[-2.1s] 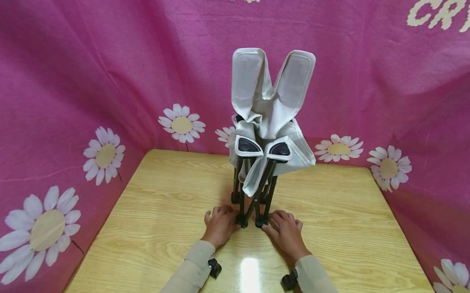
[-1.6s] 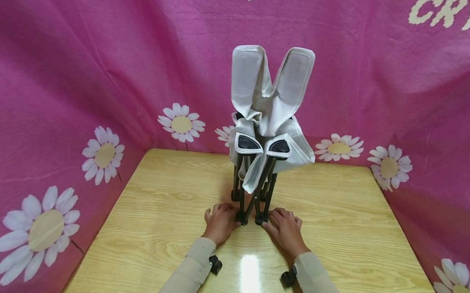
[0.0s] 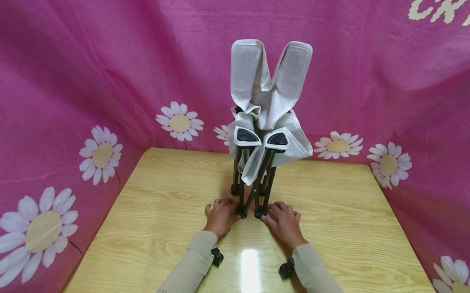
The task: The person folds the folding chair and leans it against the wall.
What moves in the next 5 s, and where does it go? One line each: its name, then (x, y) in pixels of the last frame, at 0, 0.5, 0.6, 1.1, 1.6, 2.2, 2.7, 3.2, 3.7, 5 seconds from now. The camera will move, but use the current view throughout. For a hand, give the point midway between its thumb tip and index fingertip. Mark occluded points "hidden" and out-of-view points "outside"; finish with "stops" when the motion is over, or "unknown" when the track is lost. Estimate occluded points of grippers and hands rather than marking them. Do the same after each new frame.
light grey folding chair with black legs: (262, 131) (261, 129) (262, 129) (262, 128) (261, 126) (262, 124) (262, 123) (262, 122) (262, 120) (262, 117)
left hand: (243, 207) (243, 206) (243, 205) (243, 203) (243, 201) (243, 199) (243, 198) (243, 196) (243, 195) (245, 190)
right hand: (266, 209) (266, 207) (266, 207) (266, 205) (266, 203) (266, 201) (266, 200) (266, 198) (266, 197) (267, 192)

